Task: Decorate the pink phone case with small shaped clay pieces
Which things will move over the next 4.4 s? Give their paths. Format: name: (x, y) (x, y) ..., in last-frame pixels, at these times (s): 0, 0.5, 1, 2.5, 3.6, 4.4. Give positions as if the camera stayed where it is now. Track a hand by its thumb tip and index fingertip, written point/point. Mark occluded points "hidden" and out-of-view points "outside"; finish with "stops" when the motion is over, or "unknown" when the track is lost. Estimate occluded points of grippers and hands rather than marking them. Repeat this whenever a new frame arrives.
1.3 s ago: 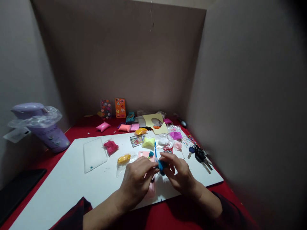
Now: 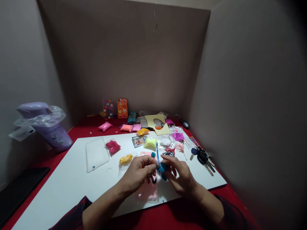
teal clay packet: (163, 169) (163, 167) (183, 151) (180, 156) stops
left hand: (159, 165)/(158, 168) (150, 164)/(155, 164) (154, 158)/(154, 158) (147, 152)/(146, 167) (152, 159)/(150, 174) (152, 158)/(147, 170)
right hand: (167, 171)/(162, 157) (167, 169)/(162, 157) (186, 150)/(181, 142) (152, 164)/(147, 161) (153, 163)/(151, 166) (151, 164)/(153, 164)

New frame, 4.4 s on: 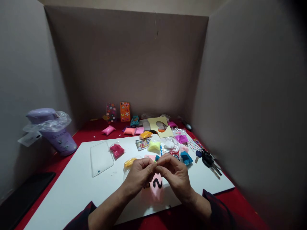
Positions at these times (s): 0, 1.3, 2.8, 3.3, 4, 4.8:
left hand: (158, 161)/(153, 174) (157, 161)/(152, 170) (155, 158)/(152, 169) (154, 156)/(150, 164) (153, 155)/(149, 164) (143, 159)/(141, 165)
right hand: (157, 167)/(159, 168) (158, 160)/(158, 167) (161, 155)/(161, 163) (159, 159)/(163, 160) (160, 157)/(159, 155) (156, 171)/(153, 164)

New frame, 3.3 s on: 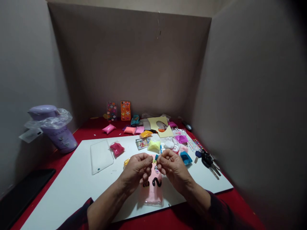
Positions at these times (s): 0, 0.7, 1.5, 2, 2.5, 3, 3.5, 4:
left hand: (154, 155)/(150, 163) (153, 154)/(149, 163) (144, 157)/(141, 164) (142, 156)/(139, 162) (141, 156)/(139, 162) (141, 155)/(139, 162) (140, 155)/(138, 161) (145, 158)/(142, 164)
right hand: (159, 157)/(163, 159) (160, 156)/(159, 154) (155, 169)/(153, 163) (152, 182)/(144, 178) (148, 182)/(141, 178) (148, 180)/(140, 178) (149, 178)/(142, 177) (150, 180)/(151, 178)

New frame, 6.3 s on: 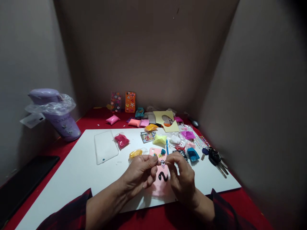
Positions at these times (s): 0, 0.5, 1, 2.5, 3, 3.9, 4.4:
small pinch of teal clay: (158, 161) (158, 161) (158, 160) (156, 155) (155, 155) (151, 152) (151, 151)
left hand: (159, 155)/(159, 165) (159, 156)/(157, 167) (158, 154)/(158, 165) (156, 154)/(156, 162) (155, 152)/(154, 161) (153, 149)/(151, 156) (151, 148)/(151, 155)
right hand: (169, 162)/(166, 164) (165, 165)/(159, 165) (171, 162)/(166, 166) (166, 157)/(166, 167) (166, 154)/(163, 160) (155, 171)/(157, 176) (155, 174)/(153, 178)

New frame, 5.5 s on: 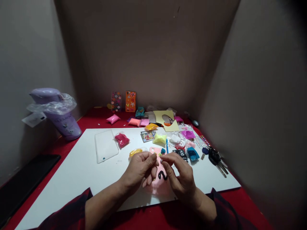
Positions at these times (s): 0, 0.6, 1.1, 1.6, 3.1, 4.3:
small pinch of teal clay: (157, 157) (160, 159) (157, 157) (156, 155) (159, 159) (152, 151)
left hand: (157, 152)/(157, 165) (162, 155)/(157, 170) (160, 155)/(157, 164) (157, 153)/(155, 162) (160, 159)/(161, 161) (154, 151)/(151, 154)
right hand: (165, 165)/(162, 160) (162, 166)/(160, 167) (167, 161)/(166, 163) (164, 164)/(163, 168) (165, 158)/(163, 162) (158, 169)/(158, 174)

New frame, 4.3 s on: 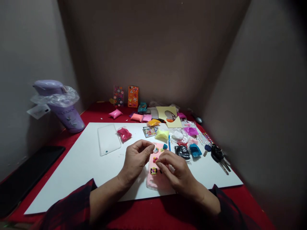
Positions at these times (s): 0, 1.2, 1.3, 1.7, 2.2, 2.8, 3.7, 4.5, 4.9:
small pinch of teal clay: (154, 146) hidden hidden hidden (161, 155) (163, 155) (160, 154) hidden hidden
left hand: (156, 145)/(154, 149) (155, 145)/(153, 148) (155, 145)/(153, 148) (158, 147)/(155, 150) (164, 154)/(161, 156) (165, 152)/(161, 164) (162, 151)/(162, 149) (165, 155)/(165, 152) (154, 146)/(156, 145)
right hand: (160, 163)/(160, 168) (157, 168)/(151, 171) (157, 168)/(153, 172) (165, 160)/(163, 164) (166, 160)/(163, 159) (167, 159)/(162, 156) (165, 159)/(160, 157) (164, 161)/(164, 163) (177, 160)/(172, 162)

